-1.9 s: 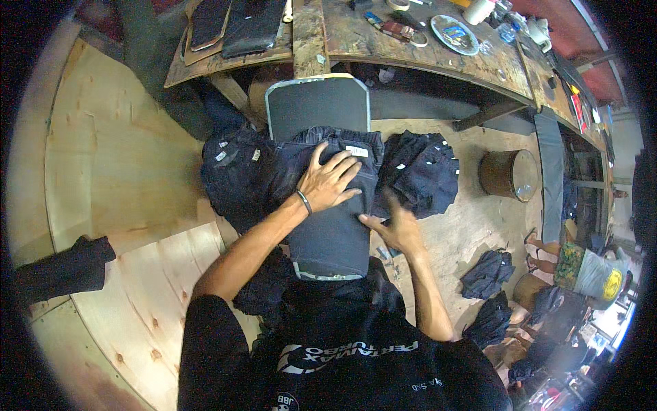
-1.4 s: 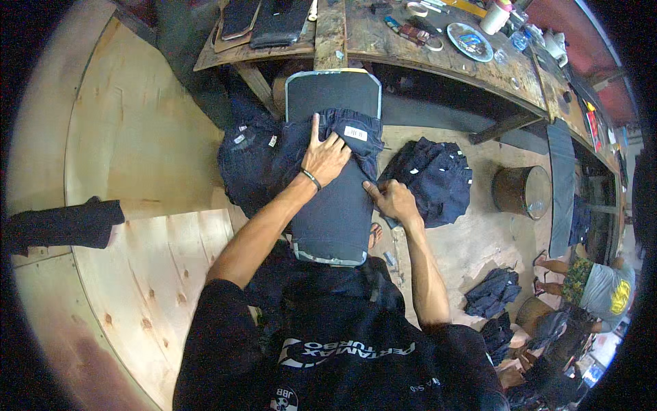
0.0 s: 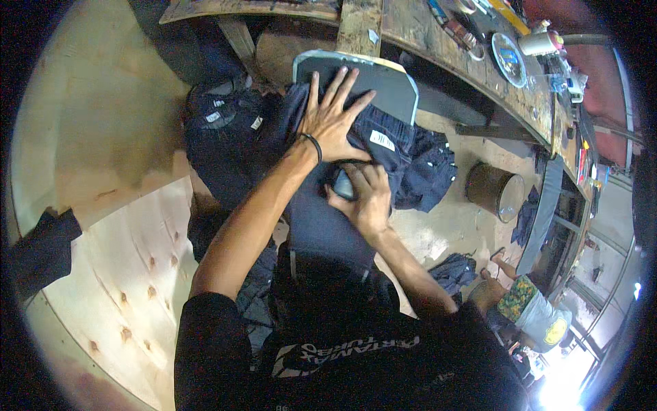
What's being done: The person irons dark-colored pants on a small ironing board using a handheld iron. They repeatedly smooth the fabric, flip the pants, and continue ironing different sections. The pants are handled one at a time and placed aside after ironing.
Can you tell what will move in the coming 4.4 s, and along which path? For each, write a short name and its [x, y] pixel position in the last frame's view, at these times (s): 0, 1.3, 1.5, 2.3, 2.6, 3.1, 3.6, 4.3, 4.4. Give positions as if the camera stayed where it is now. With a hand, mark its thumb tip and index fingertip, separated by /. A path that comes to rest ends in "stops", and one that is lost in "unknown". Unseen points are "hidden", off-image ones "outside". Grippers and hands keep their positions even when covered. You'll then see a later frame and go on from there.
small blue-grey handheld ironing block: [345, 184] [258, 192] [390, 187] [372, 191] [355, 211] [325, 216] [337, 158] [390, 208] [388, 221]
dark denim shorts with DIOR logo: [331, 175] [350, 214] [337, 211] [350, 169] [354, 153] [356, 153] [354, 148] [342, 201] [341, 212]
left hand: [365, 161]/[375, 91] [286, 220]/[266, 195] [353, 188]/[300, 144] unknown
right hand: [322, 235]/[332, 209] [258, 222]/[282, 181] [370, 178]/[409, 168] [356, 193]/[374, 173] [344, 209]/[360, 193] [317, 232]/[328, 210] [324, 191]/[335, 162] [379, 217]/[403, 184] [374, 229]/[398, 196]

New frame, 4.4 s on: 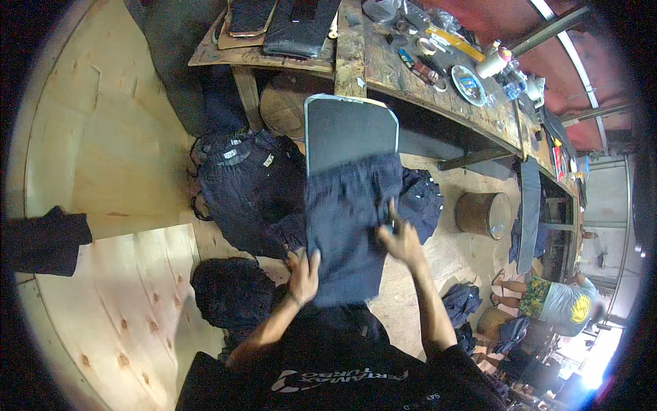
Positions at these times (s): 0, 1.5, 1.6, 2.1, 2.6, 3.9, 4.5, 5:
small blue-grey handheld ironing block: [389, 226] [317, 271] [329, 255] [349, 254] [358, 213] [378, 133] [328, 187] [339, 197]
dark denim shorts with DIOR logo: [347, 226] [348, 215] [345, 211] [330, 216] [336, 233] [323, 183] [348, 186] [342, 189]
left hand: [312, 250]/[305, 245] [380, 185]/[388, 134] [379, 184]/[387, 134] [375, 182]/[385, 132] [322, 230]/[298, 212] [343, 163]/[332, 149] [353, 151]/[332, 91] [348, 151]/[331, 94]
right hand: [379, 234]/[395, 205] [319, 263]/[320, 239] [324, 264]/[326, 239] [340, 282]/[343, 258] [337, 221]/[353, 197] [367, 136]/[387, 124] [324, 218]/[323, 189] [336, 229]/[335, 200]

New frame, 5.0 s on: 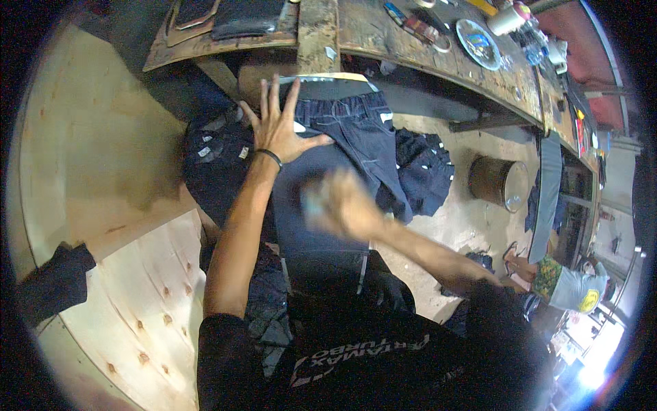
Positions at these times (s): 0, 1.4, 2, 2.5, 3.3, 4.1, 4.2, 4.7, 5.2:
small blue-grey handheld ironing block: [313, 201] [383, 314] [424, 269] [375, 310] hidden [367, 204] [337, 223] [310, 170] [315, 235]
dark denim shorts with DIOR logo: [337, 170] [336, 289] [426, 176] stops
dark denim shorts with DIOR logo: [219, 170] [219, 170] [219, 170] [249, 199] [325, 238] [323, 177] [324, 182] [320, 164] [318, 158]
left hand: [325, 142]/[295, 78] [323, 324]/[319, 299] [271, 160]/[266, 152] [276, 242]/[274, 231] [340, 199]/[337, 174] [350, 135]/[348, 124] [349, 139]/[353, 125] [351, 130]/[337, 84] [347, 123]/[331, 94]
right hand: [312, 238]/[309, 207] [380, 303]/[374, 298] [428, 255]/[440, 251] [369, 313]/[372, 298] [376, 194]/[391, 182] [349, 203]/[371, 196] [337, 214]/[359, 198] [295, 199]/[309, 170] [312, 239]/[318, 218]

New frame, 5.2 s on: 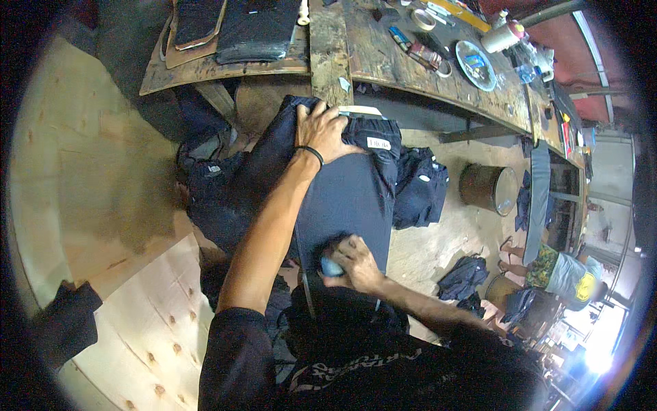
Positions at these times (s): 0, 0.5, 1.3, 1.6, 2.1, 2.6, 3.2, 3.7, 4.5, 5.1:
small blue-grey handheld ironing block: [332, 262] [344, 239] [261, 241] [381, 125] [365, 224] [342, 217] [319, 266] [388, 162] [377, 281] [317, 231]
dark denim shorts with DIOR logo: [334, 190] [339, 190] [371, 232] [352, 209] [349, 180] [341, 188] [339, 178] [345, 180] [337, 266] [336, 192]
left hand: [359, 153]/[341, 124] [353, 153]/[333, 124] [273, 275]/[259, 262] [355, 175]/[312, 129] [363, 138]/[332, 84] [369, 135]/[346, 82] [371, 139]/[353, 77] [336, 113]/[311, 86] [348, 265]/[349, 217] [382, 180]/[394, 122]
right hand: [328, 265]/[333, 245] [336, 262]/[345, 237] [262, 268]/[282, 234] [358, 146]/[391, 124] [351, 234]/[362, 208] [337, 260]/[346, 238] [320, 263]/[316, 236] [380, 149]/[389, 137] [361, 276]/[383, 252] [307, 238]/[320, 214]

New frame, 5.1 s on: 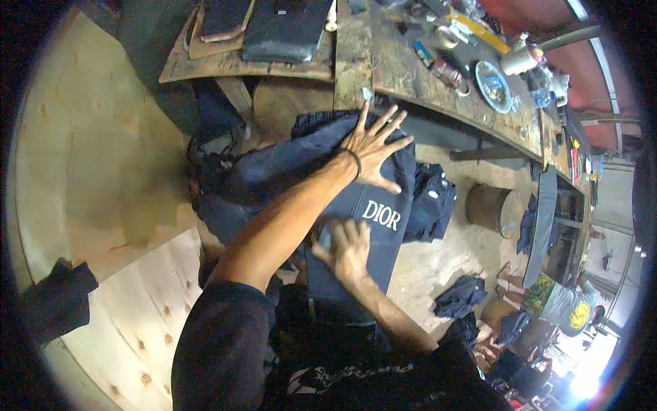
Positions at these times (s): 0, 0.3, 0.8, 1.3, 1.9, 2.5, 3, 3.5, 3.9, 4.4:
small blue-grey handheld ironing block: [326, 237] [326, 270] [341, 282] [405, 196] [356, 238] [268, 222] [384, 120] [407, 118] [326, 230] [342, 267]
dark denim shorts with DIOR logo: [349, 200] [348, 202] [339, 206] [340, 204] [352, 219] [359, 249] [344, 196] [338, 196] [354, 188] [355, 191]
left hand: [394, 192]/[412, 137] [395, 189]/[410, 137] [390, 186]/[405, 134] [360, 180]/[334, 142] [305, 192]/[290, 170] [264, 239]/[262, 228] [339, 159]/[311, 137] [347, 166]/[328, 127] [365, 160]/[323, 98] [366, 157]/[320, 100]
right hand: [316, 243]/[331, 221] [322, 278]/[333, 263] [337, 296]/[343, 273] [386, 217]/[404, 194] [350, 243]/[360, 216] [276, 251]/[284, 222] [372, 130]/[401, 116] [391, 130]/[417, 118] [322, 253]/[329, 225] [338, 273]/[338, 244]

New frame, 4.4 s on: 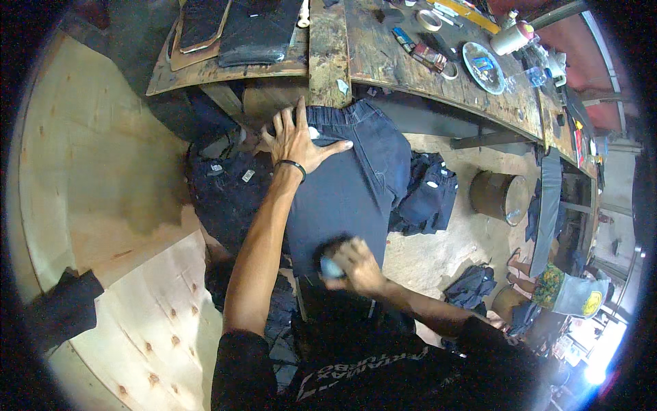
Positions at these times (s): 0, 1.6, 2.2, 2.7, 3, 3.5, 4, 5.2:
small blue-grey handheld ironing block: [332, 263] [416, 347] [401, 304] [355, 337] [373, 327] [384, 310] [378, 291] [370, 271]
dark denim shorts with DIOR logo: [344, 185] [391, 319] [423, 213] stops
dark denim shorts with white label: [231, 195] [231, 195] [231, 195] [314, 342] [334, 354] [345, 337] [335, 282] [336, 236]
left hand: [348, 150]/[298, 97] [371, 356]/[377, 330] [245, 183]/[236, 170] [325, 332]/[331, 317] [333, 341]/[322, 331] [322, 303]/[303, 304] [362, 282]/[360, 250] [352, 212]/[346, 161]
right hand: [328, 269]/[326, 240] [429, 325]/[424, 319] [396, 290]/[408, 281] [348, 339]/[352, 320] [369, 329]/[368, 319] [380, 312]/[378, 305] [369, 285]/[382, 278] [362, 268]/[377, 262]

